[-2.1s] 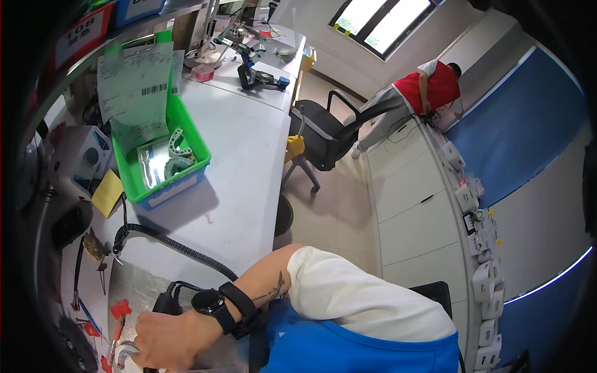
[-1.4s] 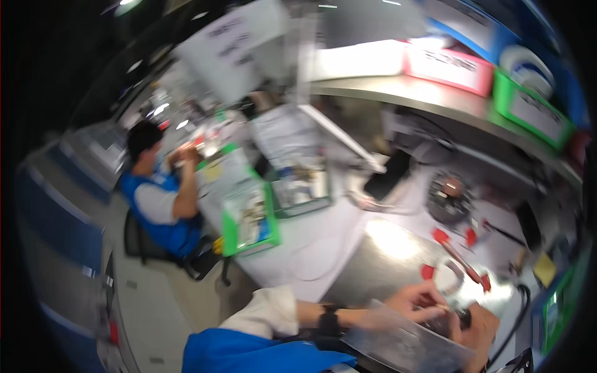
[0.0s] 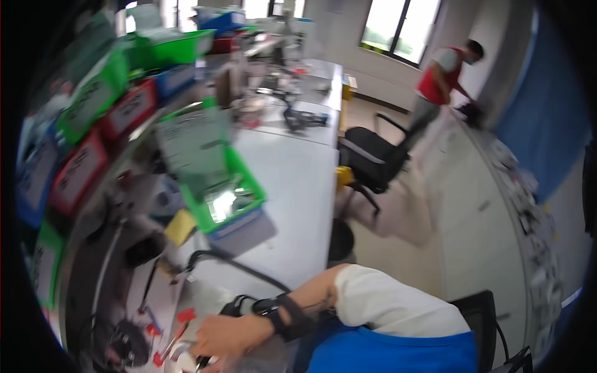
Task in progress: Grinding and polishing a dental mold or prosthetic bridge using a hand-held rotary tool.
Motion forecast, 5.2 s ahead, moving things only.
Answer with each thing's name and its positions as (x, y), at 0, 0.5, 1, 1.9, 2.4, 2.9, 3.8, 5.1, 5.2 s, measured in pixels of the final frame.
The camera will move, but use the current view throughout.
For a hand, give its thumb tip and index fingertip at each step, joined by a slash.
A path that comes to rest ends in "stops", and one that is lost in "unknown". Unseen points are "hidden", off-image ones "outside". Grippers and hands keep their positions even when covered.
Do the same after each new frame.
black rotary handpiece with grinding disc: (203, 359) (242, 304) (221, 329) (230, 337) (237, 337) (241, 342) (240, 334) (247, 353) (247, 353)
left hand: (227, 337)/(216, 337) (235, 313)/(224, 312) (227, 369)/(218, 369) outside outside outside outside outside/(226, 365) outside/(226, 365)
right hand: (212, 372)/(208, 350) (211, 368)/(218, 347) (225, 342)/(218, 325) (233, 362)/(232, 334) (240, 357)/(236, 335) (241, 360)/(237, 338) (243, 354)/(236, 334) (239, 357)/(219, 354) (240, 357)/(219, 355)

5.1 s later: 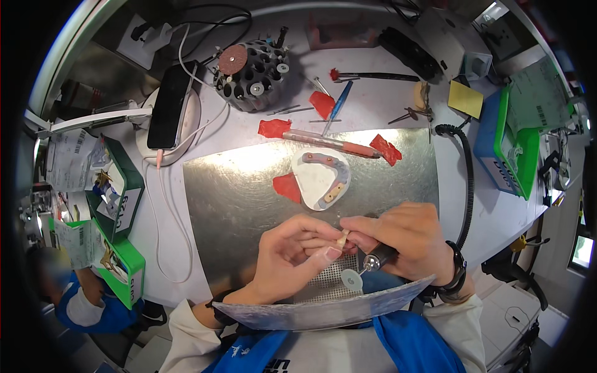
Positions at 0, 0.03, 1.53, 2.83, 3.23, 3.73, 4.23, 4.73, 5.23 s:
black rotary handpiece with grinding disc: (382, 256) (381, 255) (391, 235) (391, 238) (392, 237) (389, 240) (390, 240) (391, 234) (389, 233)
small ivory dental bridge: (342, 239) (342, 239) (345, 253) (344, 256) (345, 255) (343, 257) (343, 255) (343, 253) (343, 250)
left hand: (334, 257)/(335, 233) (333, 256)/(335, 232) (337, 266)/(353, 238) (338, 269)/(354, 241) (338, 267)/(353, 241) (337, 269)/(351, 243) (334, 267)/(353, 241) (333, 268)/(350, 240) (338, 262)/(347, 239)
right hand: (358, 242)/(351, 220) (358, 243)/(351, 220) (359, 250)/(392, 226) (360, 252)/(391, 228) (361, 251)/(394, 226) (365, 249)/(394, 229) (358, 254)/(392, 229) (360, 248)/(393, 225) (352, 253)/(383, 223)

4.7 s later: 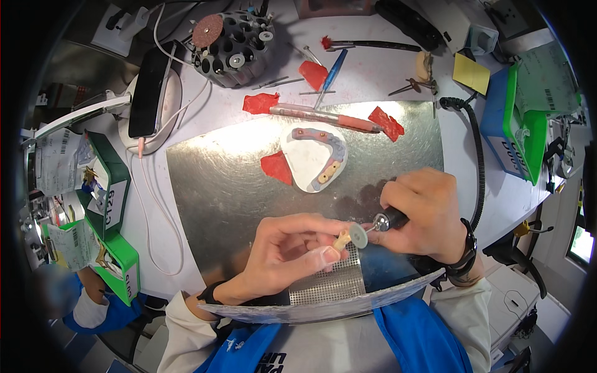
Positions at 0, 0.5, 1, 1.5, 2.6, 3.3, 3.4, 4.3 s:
black rotary handpiece with grinding disc: (394, 218) (392, 217) (393, 224) stops
left hand: (330, 257)/(349, 226) (336, 249)/(345, 224) (335, 255)/(345, 233) (333, 254)/(343, 233) (334, 254)/(345, 232) (333, 253)/(346, 231) (333, 253)/(346, 231) (332, 252)/(341, 236)

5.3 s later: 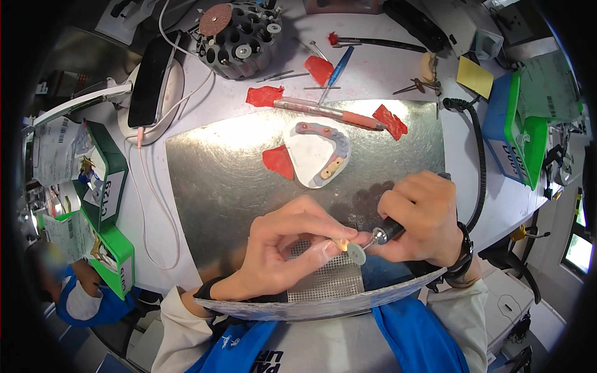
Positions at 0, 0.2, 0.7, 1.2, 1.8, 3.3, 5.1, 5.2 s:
black rotary handpiece with grinding disc: (391, 229) (393, 227) (388, 231) (391, 225) (392, 226) (376, 222) stops
small ivory dental bridge: (340, 244) (341, 244) (341, 241) (341, 242) (343, 242) (327, 222) (325, 228) (324, 228)
left hand: (334, 248)/(346, 237) (333, 248)/(347, 237) (334, 250)/(347, 232) (334, 248)/(349, 229) (333, 246)/(347, 231) (331, 234)/(316, 218) (328, 236)/(314, 227) (328, 235)/(317, 227)
right hand: (362, 238)/(394, 212) (362, 240)/(393, 213) (361, 238)/(391, 212) (359, 238)/(390, 213) (360, 237)/(393, 211) (342, 240)/(379, 213) stops

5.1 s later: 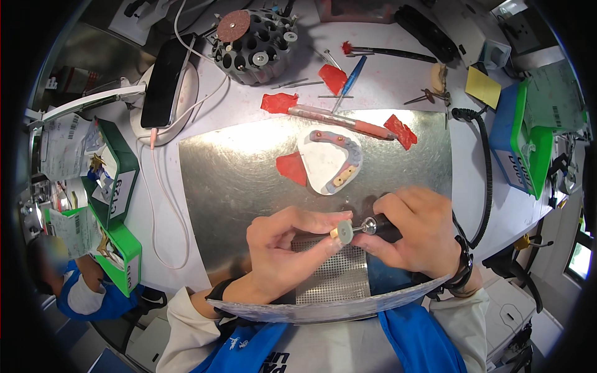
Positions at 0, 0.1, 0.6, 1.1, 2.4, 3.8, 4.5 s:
black rotary handpiece with grinding disc: (384, 227) (384, 229) (384, 229) (385, 227) (387, 227) (406, 216) (401, 224)
small ivory dental bridge: (335, 233) (334, 234) (335, 233) (335, 233) (338, 232) (351, 239) (350, 244)
left hand: (338, 242)/(325, 232) (338, 240)/(327, 232) (338, 243)/(325, 232) (335, 240)/(329, 232) (336, 241)/(332, 231) (341, 247)/(361, 222) (340, 246)/(363, 230)
right hand: (352, 243)/(387, 217) (352, 246)/(385, 219) (352, 246)/(386, 219) (354, 241)/(387, 217) (355, 241)/(389, 218) (369, 232)/(402, 206) (368, 243)/(401, 213)

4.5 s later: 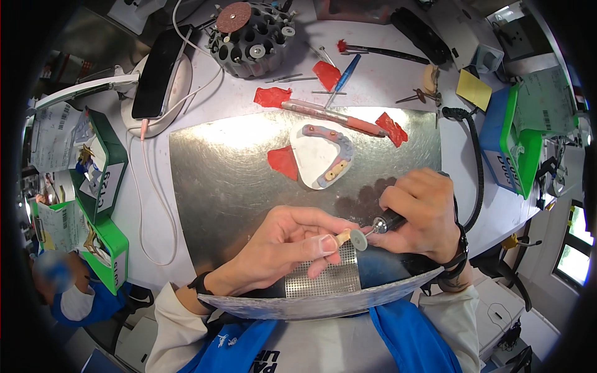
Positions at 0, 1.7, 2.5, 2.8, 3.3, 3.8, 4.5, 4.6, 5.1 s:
black rotary handpiece with grinding disc: (392, 220) (391, 191) (382, 201) (379, 202) (382, 199) (384, 201) (392, 231) (397, 230) (402, 197)
small ivory dental bridge: (341, 239) (333, 208) (330, 218) (329, 218) (332, 218) (333, 220) (348, 226) (351, 228) (353, 234)
left hand: (332, 240)/(354, 225) (329, 216)/(318, 196) (326, 232)/(315, 214) (327, 232)/(318, 216) (330, 232)/(319, 218) (331, 238)/(318, 222) (340, 244)/(337, 226) (339, 244)/(339, 225) (351, 245)/(364, 220)
right hand: (359, 239)/(392, 209) (359, 213)/(384, 186) (353, 219)/(385, 199) (351, 219)/(384, 202) (353, 216)/(386, 201) (356, 216)/(386, 201) (367, 234)/(361, 214) (368, 234)/(362, 216) (370, 227)/(393, 193)

